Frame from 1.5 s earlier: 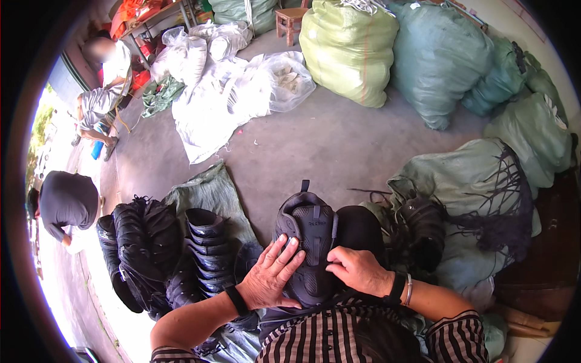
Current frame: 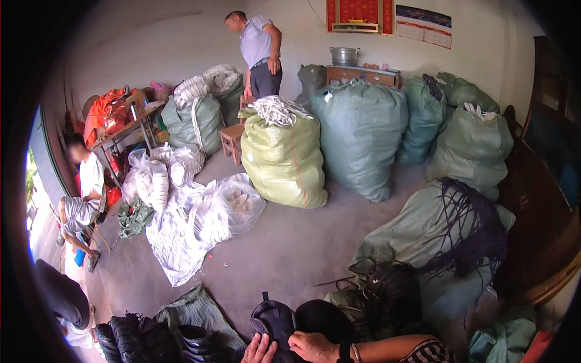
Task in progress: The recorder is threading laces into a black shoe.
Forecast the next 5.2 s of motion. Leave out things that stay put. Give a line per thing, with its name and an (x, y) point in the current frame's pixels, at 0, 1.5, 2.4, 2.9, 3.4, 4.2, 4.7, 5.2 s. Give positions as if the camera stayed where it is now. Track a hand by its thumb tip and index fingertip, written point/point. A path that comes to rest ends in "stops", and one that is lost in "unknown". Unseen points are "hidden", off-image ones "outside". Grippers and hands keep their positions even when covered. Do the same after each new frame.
black shoelace: hidden hidden hidden (297, 346) (291, 347) (279, 350) (327, 345) (311, 346)
left hand: outside/(274, 343) outside/(276, 342) outside/(289, 348) (287, 352)/(284, 344) (283, 346)/(283, 344) (114, 343)/(113, 338) (134, 327)/(130, 323) (201, 330)/(206, 329)
right hand: (291, 347)/(294, 343) (295, 345)/(297, 349) (298, 343)/(295, 348) (298, 339)/(294, 344) (300, 342)/(297, 345) (426, 242)/(418, 245) (516, 248)/(516, 246) (379, 288)/(376, 288)

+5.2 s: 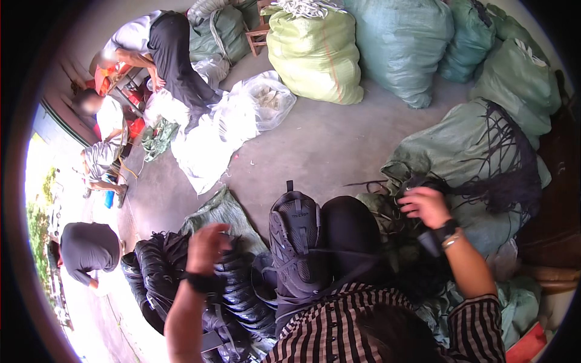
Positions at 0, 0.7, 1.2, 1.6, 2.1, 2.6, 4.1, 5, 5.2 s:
black shoelace: (331, 254) (318, 252) (321, 247) (322, 250) (323, 247) (327, 259) hidden hidden hidden
left hand: (214, 235)/(220, 233) (310, 245)/(309, 247) (315, 247)/(312, 243) (315, 249)/(313, 246) (319, 247)/(313, 247) (317, 251)/(315, 249) (307, 248)/(304, 246) (310, 246)/(307, 244) (313, 245)/(310, 243)
right hand: (413, 196)/(410, 196) (322, 252)/(326, 252) (323, 252)/(327, 252) (322, 253)/(324, 257) (326, 253)/(328, 251) (326, 255)/(325, 261) (312, 255)/(312, 249) (320, 255)/(318, 248) (321, 253)/(320, 247)

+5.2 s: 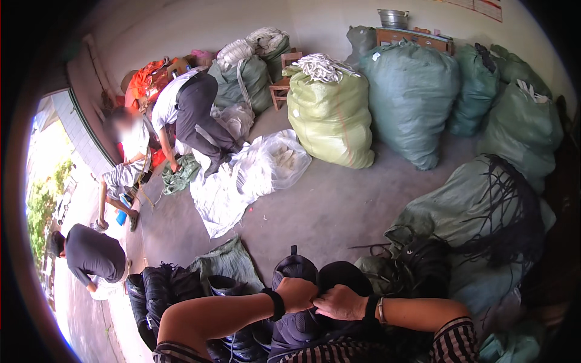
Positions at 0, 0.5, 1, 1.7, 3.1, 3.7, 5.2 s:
black shoelace: hidden hidden (309, 303) (426, 275) (301, 307) (301, 305) (294, 252)
left hand: (311, 301)/(309, 299) (310, 304)/(309, 304) (300, 306)/(299, 298) (293, 299)/(294, 294) (300, 314)/(293, 315) (301, 312)/(293, 311) (297, 297)/(293, 281)
right hand: (317, 309)/(317, 303) (323, 313)/(321, 307) (311, 310)/(307, 302) (506, 209)/(503, 214) (311, 304)/(303, 304) (303, 306)/(300, 305) (303, 229)/(308, 224)

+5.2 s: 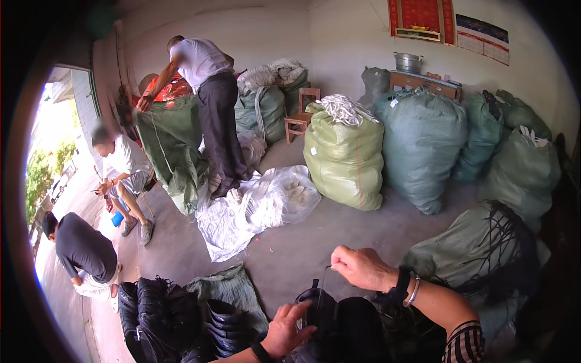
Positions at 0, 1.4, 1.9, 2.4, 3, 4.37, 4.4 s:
black shoelace: (322, 286) (337, 291) (420, 271) (437, 260) (336, 325) (339, 332) (339, 332)
left hand: (315, 329)/(312, 313) (325, 343)/(323, 317) (323, 340)/(324, 316) (348, 320)/(357, 323) (329, 331)/(328, 321) (306, 349)/(304, 336) (308, 348)/(307, 334)
right hand: (333, 265)/(338, 261) (345, 242)/(336, 248) (517, 73)/(509, 62) (530, 106)/(522, 99) (346, 320)/(346, 325) (348, 342)/(347, 341) (347, 342)/(347, 340)

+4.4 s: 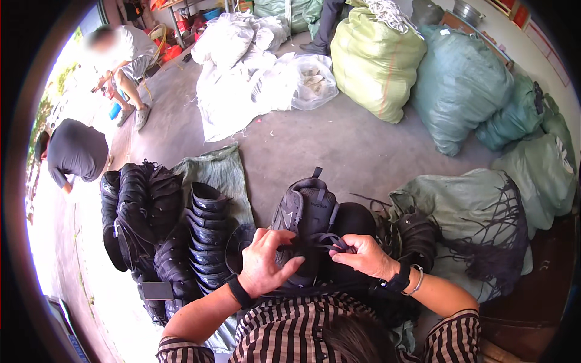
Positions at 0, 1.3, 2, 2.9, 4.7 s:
black shoelace: (329, 242) (325, 235) (328, 193) (322, 221) (298, 240)
left hand: (288, 255)/(291, 237) (305, 259)/(303, 256) (299, 263)/(285, 238) (295, 235)/(295, 222) (160, 186)/(168, 194)
right hand: (334, 257)/(334, 255) (337, 221)/(350, 238) (340, 136)/(350, 159) (357, 192)/(375, 192) (428, 217)/(423, 211)

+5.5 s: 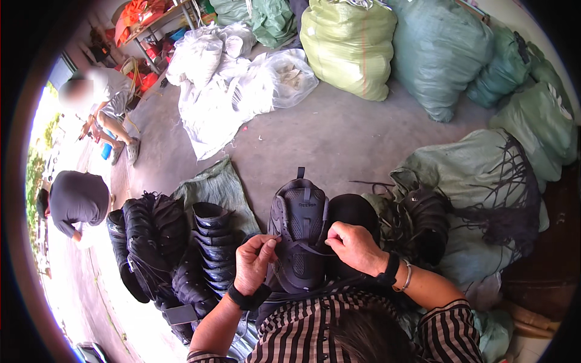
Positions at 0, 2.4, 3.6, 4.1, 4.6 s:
black shoe upper: (300, 236) (308, 200) (307, 217) (306, 233) (306, 233)
black shoelace: (304, 246) hidden hidden (269, 209) (291, 234)
left hand: (276, 243)/(280, 245) (332, 211)/(330, 209) (310, 214)/(309, 210) (202, 177)/(203, 180) (130, 211)/(136, 212)
right hand: (328, 241)/(336, 239) (342, 236)/(336, 230) (326, 248)/(323, 240) (371, 202)/(367, 210) (448, 164)/(445, 165)

